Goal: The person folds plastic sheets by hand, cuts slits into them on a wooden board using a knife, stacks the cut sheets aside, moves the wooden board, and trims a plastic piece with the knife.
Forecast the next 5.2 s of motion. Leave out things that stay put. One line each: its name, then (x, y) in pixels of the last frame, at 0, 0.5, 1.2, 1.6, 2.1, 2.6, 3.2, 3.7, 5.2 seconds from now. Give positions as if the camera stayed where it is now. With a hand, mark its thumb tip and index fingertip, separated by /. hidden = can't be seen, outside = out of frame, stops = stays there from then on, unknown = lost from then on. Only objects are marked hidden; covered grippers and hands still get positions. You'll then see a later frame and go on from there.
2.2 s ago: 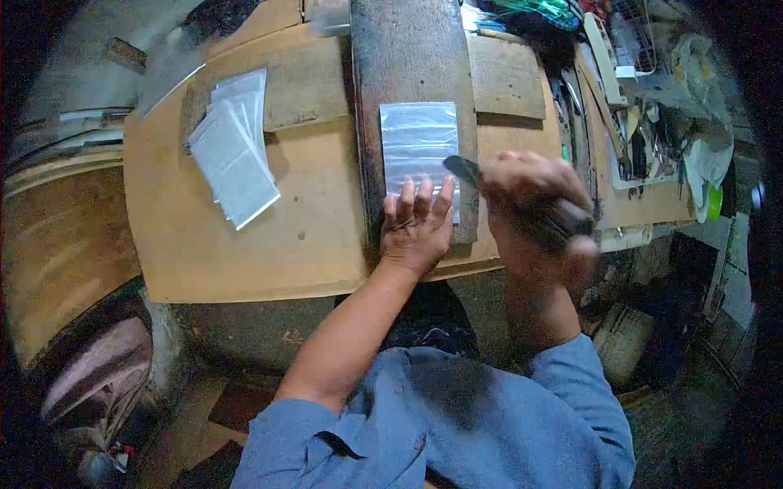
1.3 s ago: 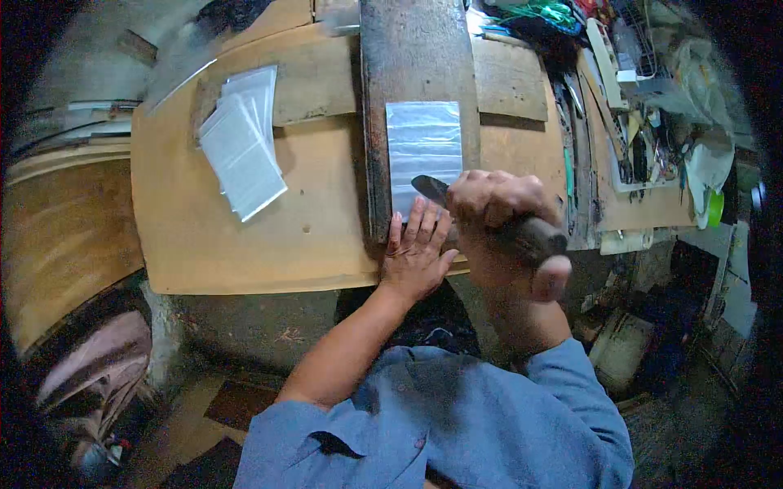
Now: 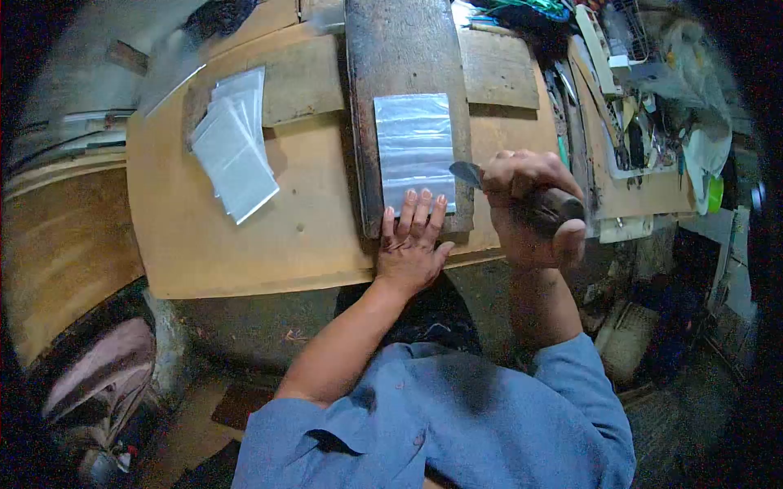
wooden-handled knife: (516, 194) (441, 218) (506, 213) (527, 210) (480, 247) (461, 238) (523, 230) (532, 245) (508, 238)
left hand: (448, 248)/(443, 204) (450, 243)/(439, 214) (449, 243)/(442, 199) (450, 247)/(443, 201) (446, 257)/(434, 217) (444, 260)/(435, 219) (448, 259)/(439, 214) (423, 237)/(418, 191) unknown
right hand: (595, 240)/(532, 183) (506, 278)/(448, 198) (584, 276)/(516, 207) (593, 258)/(531, 197) (558, 321)/(491, 239) (543, 306)/(474, 233) (593, 275)/(535, 216) (617, 304)/(557, 244) (583, 285)/(525, 226)

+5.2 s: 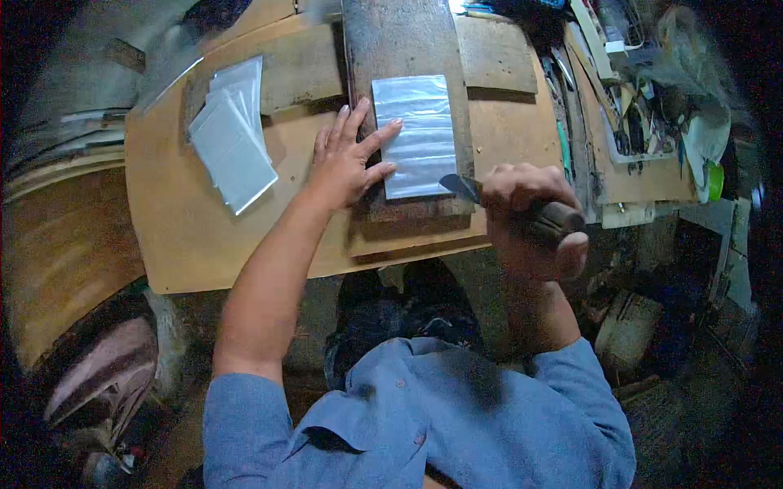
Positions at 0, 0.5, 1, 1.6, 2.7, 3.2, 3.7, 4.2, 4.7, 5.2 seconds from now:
wooden-handled knife: (511, 205) (488, 231) (466, 229) (515, 210) (495, 224) (536, 202) (528, 129) (462, 175) (423, 92) (387, 48)
right hand: (592, 250)/(528, 195) (589, 306)/(509, 234) (551, 311)/(480, 239) (587, 262)/(535, 209) (582, 311)/(515, 229) (612, 276)/(550, 207) (619, 188)/(544, 113) (564, 224)/(484, 171) (523, 118)/(433, 76) (493, 40)/(402, 29)

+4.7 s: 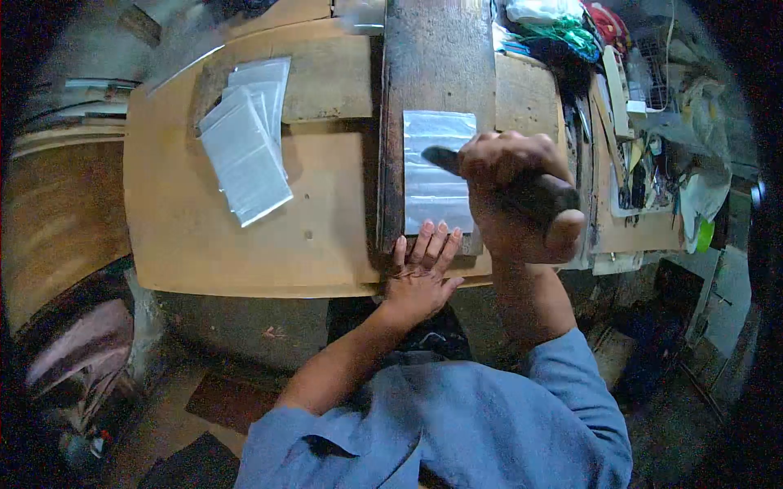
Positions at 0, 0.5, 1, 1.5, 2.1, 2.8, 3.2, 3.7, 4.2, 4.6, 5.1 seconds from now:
wooden-handled knife: (499, 177) (479, 124) (474, 218) (470, 273) (540, 263) (547, 221) (548, 203) (521, 155) (496, 111) (556, 135) (597, 295)
right hand: (585, 236)/(506, 156) (591, 169)/(492, 101) (557, 311)/(473, 217) (523, 340)/(460, 264) (604, 323)/(546, 252) (617, 274)/(558, 209) (611, 247)/(543, 175) (595, 183)/(519, 113) (555, 120)/(474, 72) (609, 152)/(556, 104) (628, 318)/(607, 277)

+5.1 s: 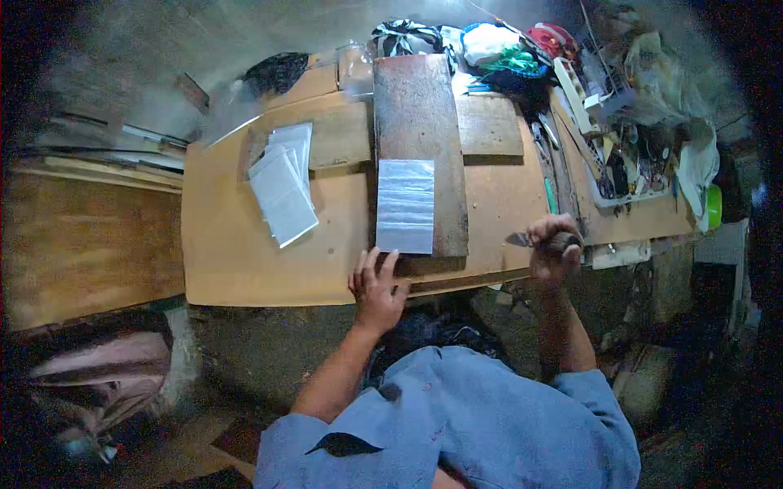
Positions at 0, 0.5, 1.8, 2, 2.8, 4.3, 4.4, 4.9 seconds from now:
wooden-handled knife: (542, 241) (558, 276) (404, 219) (391, 199) (353, 213) (425, 215) (470, 209) (509, 222)
folded clear plastic sheet: (405, 207) (402, 208) (274, 188) (274, 186) (304, 186) hidden hidden hidden
stack of folded plastic sheets: (284, 185) (284, 185) (284, 185) (284, 185) (310, 186) (264, 285) (254, 280) (250, 263)
left hand: (410, 281)/(391, 251) (376, 241)/(369, 244) (268, 200)/(253, 200) (275, 195)/(260, 191) (290, 190)/(283, 193) (252, 260)/(268, 242) (238, 258)/(253, 238) (219, 260)/(241, 241)
right hand: (579, 252)/(551, 227) (583, 283)/(557, 261) (389, 223)/(402, 202) (380, 199)/(393, 184) (328, 190)/(336, 185) (378, 201)/(377, 174) (427, 202)/(423, 186) (477, 233)/(473, 221)

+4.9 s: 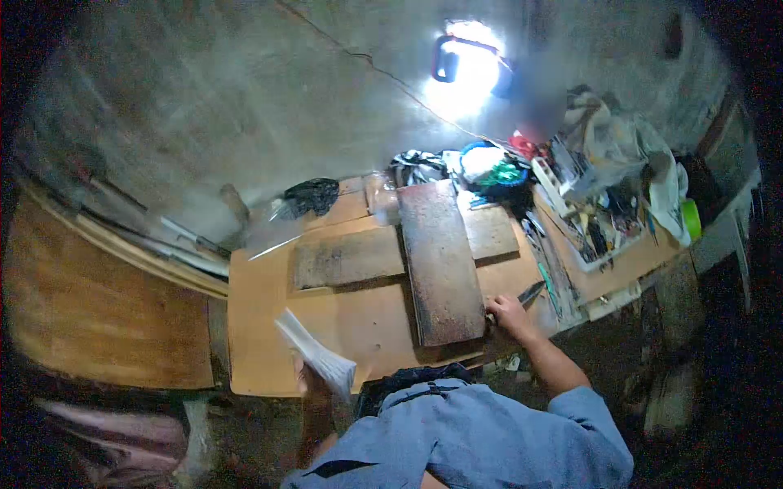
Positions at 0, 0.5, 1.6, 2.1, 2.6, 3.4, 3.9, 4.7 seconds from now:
stack of folded plastic sheets: (317, 355) (321, 347) (319, 256) (303, 224) (308, 204) (308, 212) stops
dark wooden board: (439, 259) (439, 259) (439, 259) (439, 259) (439, 259) (439, 259) (439, 259) (387, 275)
left hand: (290, 351)/(307, 338) (291, 348)/(307, 337) (299, 258)/(301, 256) (290, 215)/(287, 209) (296, 194)/(291, 188) (322, 279)/(305, 267) (353, 292)/(343, 283) (378, 346)/(360, 332)
right hand: (493, 316)/(488, 307) (498, 319)/(492, 305) (496, 328)/(493, 302) (497, 329)/(496, 307) (498, 331)/(499, 308) (503, 324)/(498, 302) (466, 279)/(477, 279) (415, 304)/(430, 304)

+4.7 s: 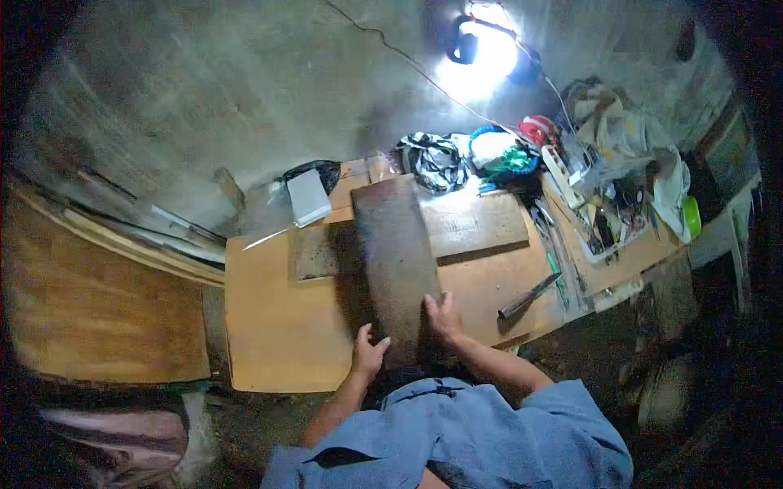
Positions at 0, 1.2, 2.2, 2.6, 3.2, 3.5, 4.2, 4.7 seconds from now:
dark wooden board: (396, 264) (368, 282) (349, 302) (342, 301) (353, 301) (380, 292) (365, 291) (375, 289)
long light wooden plank: (411, 236) (412, 240) (408, 278) (400, 278) (383, 282) (385, 282) (360, 282) (357, 286)
left hand: (387, 339)/(368, 324) (322, 271)/(291, 265) (312, 314)/(284, 310) (341, 334)/(308, 326) (347, 336)/(316, 316) (365, 325)/(333, 307) (356, 322)/(325, 311) (371, 320)/(339, 309)
right hand: (428, 296)/(442, 295) (501, 232)/(529, 221) (500, 270)/(529, 255) (496, 274)/(523, 259) (477, 281)/(503, 265) (476, 282)/(503, 265) (451, 286)/(478, 265) (409, 340)/(421, 308)

